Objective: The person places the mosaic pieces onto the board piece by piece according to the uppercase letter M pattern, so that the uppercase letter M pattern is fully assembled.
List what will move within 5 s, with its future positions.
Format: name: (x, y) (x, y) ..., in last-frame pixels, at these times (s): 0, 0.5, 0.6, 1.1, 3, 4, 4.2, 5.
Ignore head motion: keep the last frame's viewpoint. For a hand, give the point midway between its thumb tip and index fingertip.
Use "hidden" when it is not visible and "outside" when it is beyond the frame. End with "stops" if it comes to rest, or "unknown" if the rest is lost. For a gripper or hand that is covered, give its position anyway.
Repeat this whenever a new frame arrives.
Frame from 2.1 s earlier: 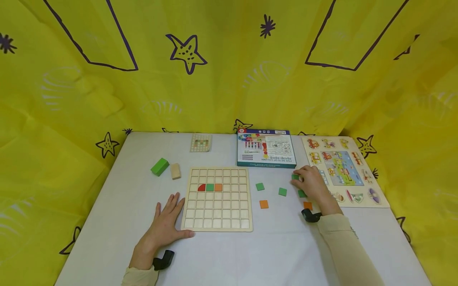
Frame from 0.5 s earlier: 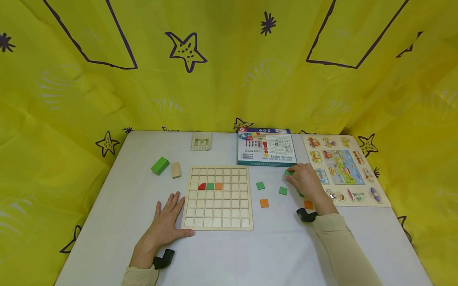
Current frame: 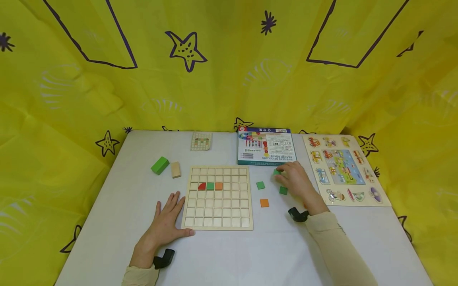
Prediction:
green square tile: (277, 172) (264, 173) (261, 174) (248, 179) (227, 185) stops
right hand: (279, 174) (266, 175) (263, 176) (249, 181) (228, 187) (234, 182) (241, 179) (284, 173)

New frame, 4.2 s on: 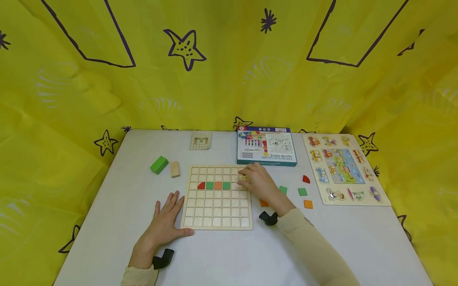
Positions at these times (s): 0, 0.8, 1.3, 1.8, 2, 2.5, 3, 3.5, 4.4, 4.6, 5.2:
red quarter-circle tile: (306, 179) (306, 179) (306, 179) (306, 177) (306, 177) (304, 175) (286, 172) (260, 174) (238, 183) stops
right hand: (241, 178) (284, 173) (300, 174) (308, 178) (308, 179) (305, 177) (286, 175) (260, 179) (238, 186) stops

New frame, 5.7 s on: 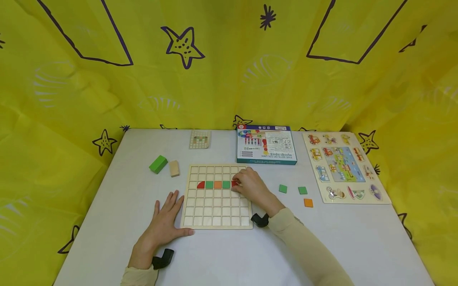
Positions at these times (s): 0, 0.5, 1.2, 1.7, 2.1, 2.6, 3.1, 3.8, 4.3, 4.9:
green square tile: (260, 184) (260, 184) (260, 184) (260, 184) (255, 183) (244, 185) (228, 188) (212, 191) (204, 192) (201, 192)
right hand: (236, 185) (252, 183) (264, 185) (263, 185) (258, 184) (248, 187) (231, 189) (214, 193) (207, 193) (204, 195)

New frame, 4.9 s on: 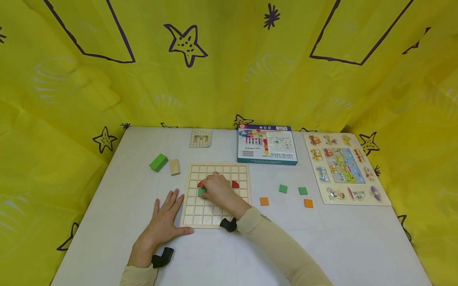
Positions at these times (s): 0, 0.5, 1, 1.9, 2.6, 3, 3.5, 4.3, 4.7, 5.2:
green square tile: (283, 189) (283, 189) (283, 189) (283, 189) (283, 189) (283, 189) (284, 187) (276, 186) (255, 184) (233, 187)
right hand: (204, 194) (204, 193) (203, 193) (225, 189) (265, 186) (280, 186) (284, 189) (278, 189) (256, 186) (235, 189)

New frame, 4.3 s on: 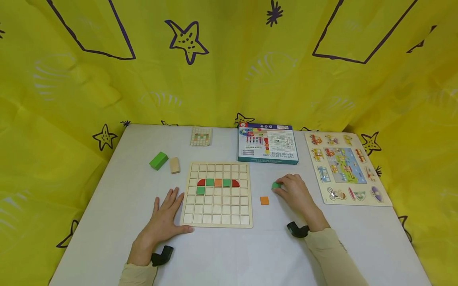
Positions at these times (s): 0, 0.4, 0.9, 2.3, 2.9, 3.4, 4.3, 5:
green square tile: (276, 186) (255, 184) (233, 186) (219, 189) stops
right hand: (278, 188) (257, 185) (236, 189) (221, 192) (220, 193) (220, 192) (220, 191) (245, 186)

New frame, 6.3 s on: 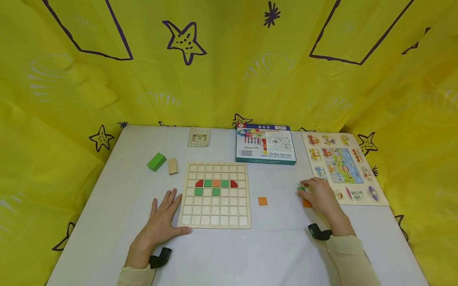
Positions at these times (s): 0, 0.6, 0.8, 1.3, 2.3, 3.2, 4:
green square tile: (301, 189) (301, 190) (301, 189) (300, 188) (264, 187) (238, 189) (233, 190)
right hand: (303, 188) (303, 191) (303, 191) (303, 190) (267, 189) (240, 191) (235, 193)

